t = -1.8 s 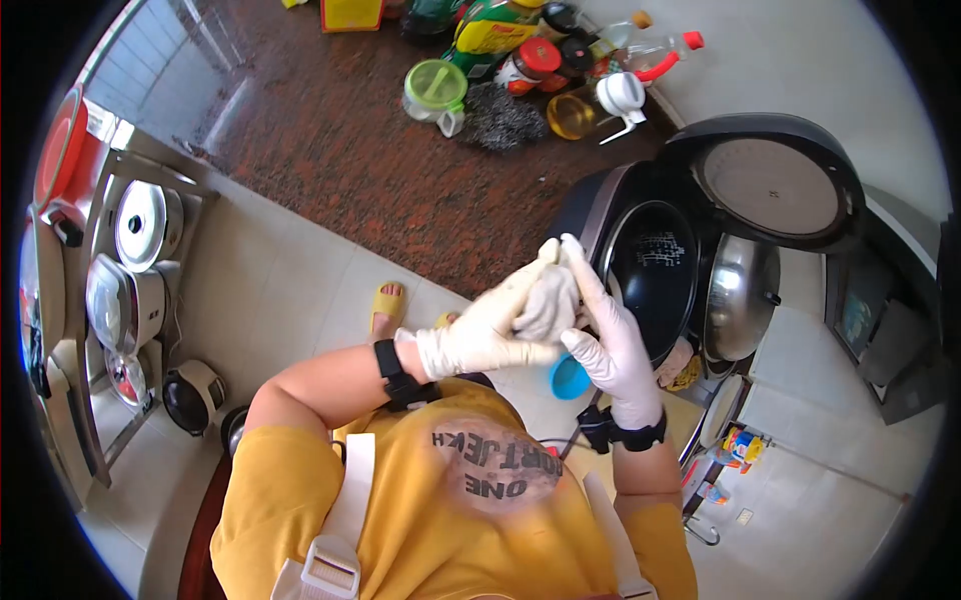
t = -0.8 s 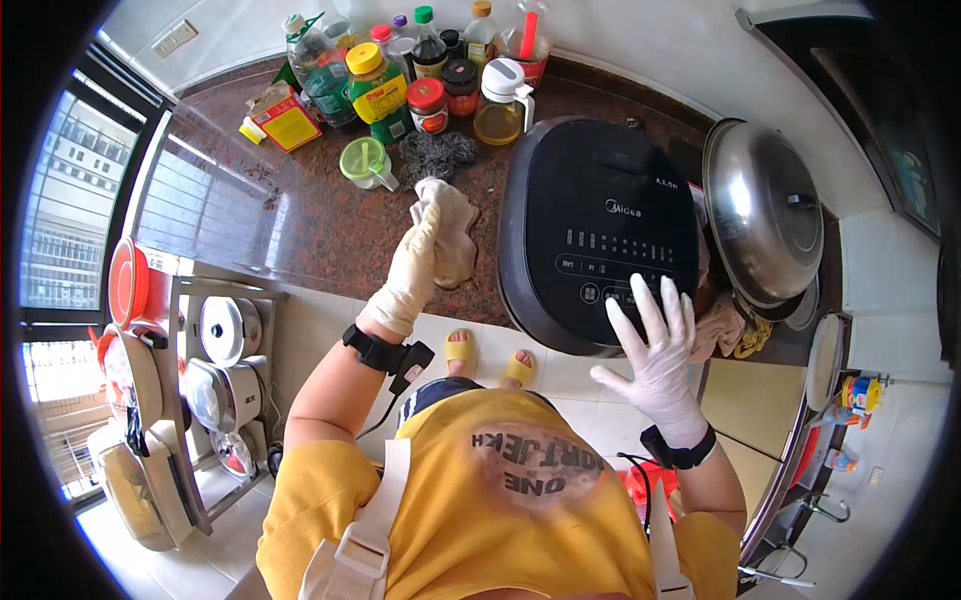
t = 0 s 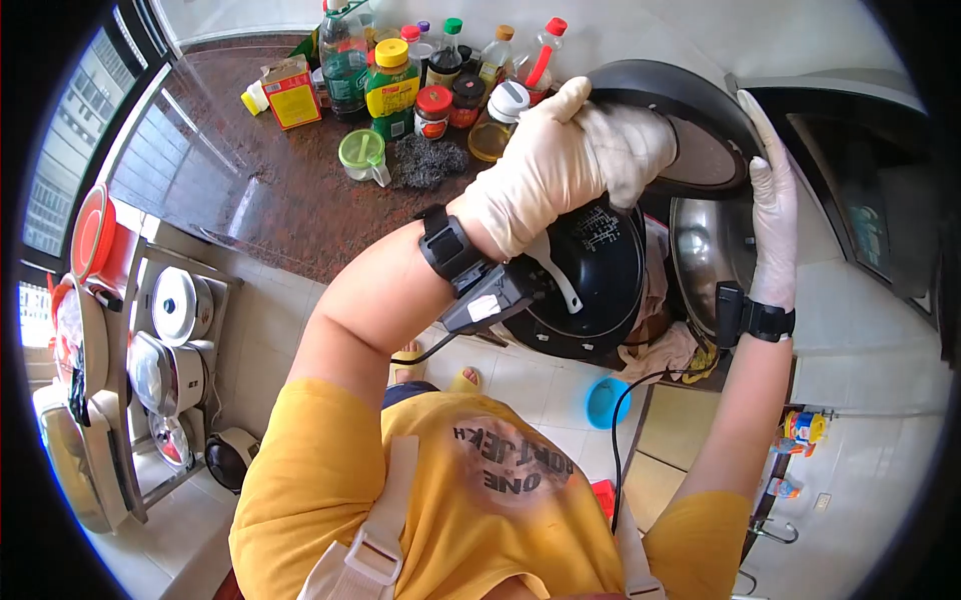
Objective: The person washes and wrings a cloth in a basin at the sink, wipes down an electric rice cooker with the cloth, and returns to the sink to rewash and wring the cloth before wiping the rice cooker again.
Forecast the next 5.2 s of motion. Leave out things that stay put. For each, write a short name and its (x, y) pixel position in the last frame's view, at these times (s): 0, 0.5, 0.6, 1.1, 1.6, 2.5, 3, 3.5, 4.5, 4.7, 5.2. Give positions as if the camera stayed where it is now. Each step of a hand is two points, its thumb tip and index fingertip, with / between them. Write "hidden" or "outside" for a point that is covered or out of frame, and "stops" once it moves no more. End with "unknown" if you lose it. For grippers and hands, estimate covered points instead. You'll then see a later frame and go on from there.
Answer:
beige cleaning cloth: (631, 150) (649, 175) (646, 148) (368, 162) (405, 212) (617, 293) (578, 222) (633, 203) (623, 220) (649, 239) (653, 263)
black electric rice cooker: (586, 270) (586, 271) (587, 274) (594, 248) (588, 256) (617, 274) (598, 256) (603, 247) (588, 243) (583, 249) (585, 252)
left hand: (575, 75)/(637, 97) (606, 80)/(675, 105) (578, 57)/(647, 70) (347, 134)/(380, 113) (388, 192)/(390, 183) (579, 287)/(621, 219) (564, 244)/(579, 171) (629, 311)/(661, 225) (581, 343)/(614, 254) (585, 341)/(611, 253) (591, 321)/(614, 255)
right hand: (756, 158)/(749, 95) (751, 178)/(749, 113) (752, 176)/(750, 112) (672, 328)/(672, 262) (608, 336)/(611, 321) (684, 330)/(694, 307) (641, 249)/(665, 211) (646, 247)/(682, 212) (627, 182)/(627, 152) (645, 247)/(663, 212) (650, 250)/(673, 218)

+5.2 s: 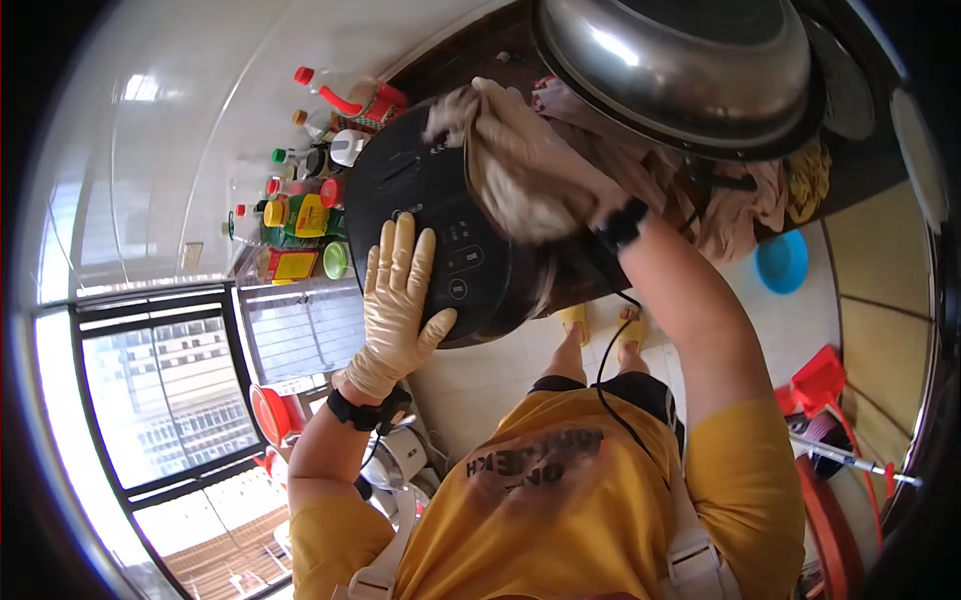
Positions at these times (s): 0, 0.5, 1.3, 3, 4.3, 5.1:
beige cleaning cloth: (508, 168) (518, 247) (580, 262) (531, 313) (463, 264) (418, 197)
black electric rice cooker: (447, 225) (450, 206) (475, 215) (455, 217) (453, 191) (452, 196)
left hand: (463, 310)/(429, 228) (464, 304)/(429, 224) (509, 296)/(460, 207) (491, 206)/(486, 148) (454, 252)/(451, 249) (385, 169)/(396, 156)
right hand: (485, 163)/(468, 102) (508, 289)/(506, 234) (582, 225)/(594, 189) (532, 277)/(560, 254) (415, 111)/(417, 74) (426, 114)/(433, 70)

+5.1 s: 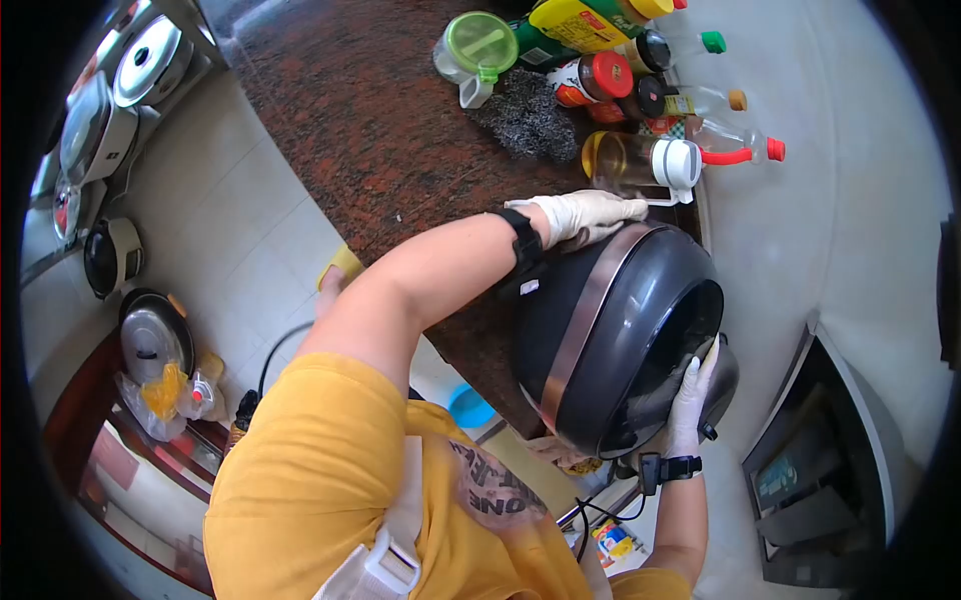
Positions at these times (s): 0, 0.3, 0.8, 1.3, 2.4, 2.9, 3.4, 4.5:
beige cleaning cloth: (589, 228) (598, 231) (656, 274) (636, 265) (692, 343) (628, 474) (692, 391) (531, 584)
black electric rice cooker: (619, 337) (610, 353) (599, 380) (604, 366) (584, 387) (606, 389) (605, 423) hidden
left hand: (642, 211)/(644, 215) (619, 230)/(615, 224) (659, 271)/(681, 270) (657, 257)/(657, 277) (648, 372)/(686, 354) (577, 503)/(608, 503) (659, 402)/(673, 403) (542, 580)/(540, 581)
right hand: (698, 352)/(716, 330) (687, 368)/(708, 338) (677, 383)/(695, 352) (681, 382)/(695, 351) (671, 378)/(688, 355) (696, 424)/(716, 404) (544, 525)/(560, 522) (522, 595)/(524, 593)

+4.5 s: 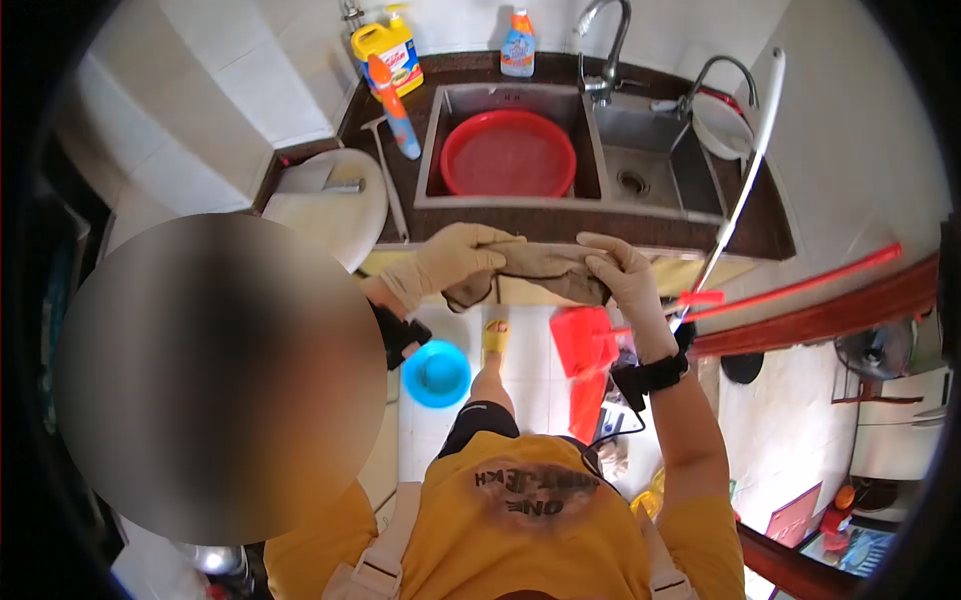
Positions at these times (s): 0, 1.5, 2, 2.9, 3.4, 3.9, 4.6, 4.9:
beige cleaning cloth: (533, 270) (510, 142) (513, 151) (524, 176) (521, 166) (519, 173) (523, 177) (526, 188)
left hand: (500, 260)/(515, 238) (522, 137)/(507, 146) (514, 138)/(510, 144) (551, 173)/(538, 164) (535, 159)/(539, 163) (525, 155)/(525, 165) (531, 160)/(526, 169) (530, 167)/(521, 180)
right hand: (588, 256)/(585, 234) (602, 199)/(608, 170) stops

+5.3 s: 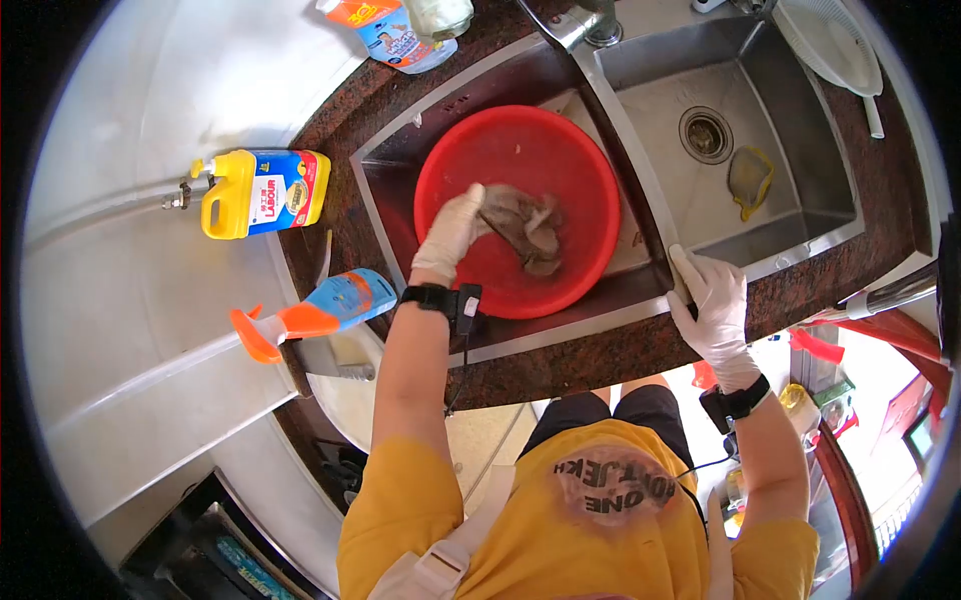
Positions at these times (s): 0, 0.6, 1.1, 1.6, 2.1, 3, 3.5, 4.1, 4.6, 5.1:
beige cleaning cloth: (524, 228) (524, 211) (506, 249) (501, 288) (490, 319) (486, 327) (520, 297) (548, 305) (552, 303) (458, 474)
left hand: (481, 183)/(503, 192) (533, 251)/(525, 246) (449, 229)/(487, 214) (450, 252)/(507, 233) (504, 315)/(495, 321) (525, 334)/(515, 324) (575, 278)/(563, 257) (568, 300)/(562, 292) (565, 309)/(548, 309) (431, 493)/(441, 465)
right hand: (679, 291)/(682, 245) (678, 294)/(678, 246) (573, 210)/(573, 179) (466, 260)/(456, 248) (470, 289)/(466, 278) (462, 339)/(442, 314) (461, 295)/(457, 298) (504, 290)/(500, 299) (519, 294)/(500, 268) (457, 437)/(444, 433)

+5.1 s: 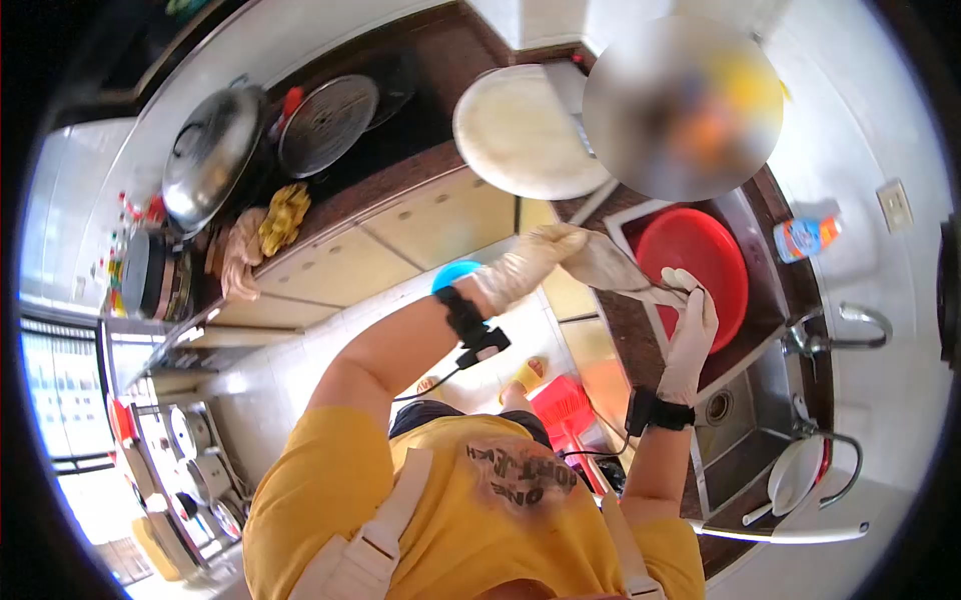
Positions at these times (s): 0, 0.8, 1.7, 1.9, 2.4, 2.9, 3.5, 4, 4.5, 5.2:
beige cleaning cloth: (608, 267) (200, 409) (129, 302) (132, 294) (138, 260) (159, 263) (195, 283) (170, 256) (194, 280) hidden
black electric rice cooker: (158, 276) (158, 276) (158, 276) (158, 276) (158, 280) (162, 274) (178, 291) (160, 310) (164, 317) (195, 299)
left hand: (583, 237)/(592, 244) (191, 390)/(188, 385) (99, 326)/(92, 326) (106, 338)/(100, 338) (126, 311)/(116, 284) (130, 305)/(121, 279) (122, 271)/(127, 264) (124, 272)/(127, 259) (114, 275)/(126, 268) (135, 348)/(147, 334)
right hand: (698, 287)/(678, 269) (211, 358)/(205, 351) (137, 304)/(115, 291) (143, 311)/(128, 306) (127, 250)/(132, 247) (156, 264)/(156, 248) (196, 264)/(192, 254) (169, 256)/(158, 251) (198, 265)/(188, 255) (193, 302)/(196, 287)

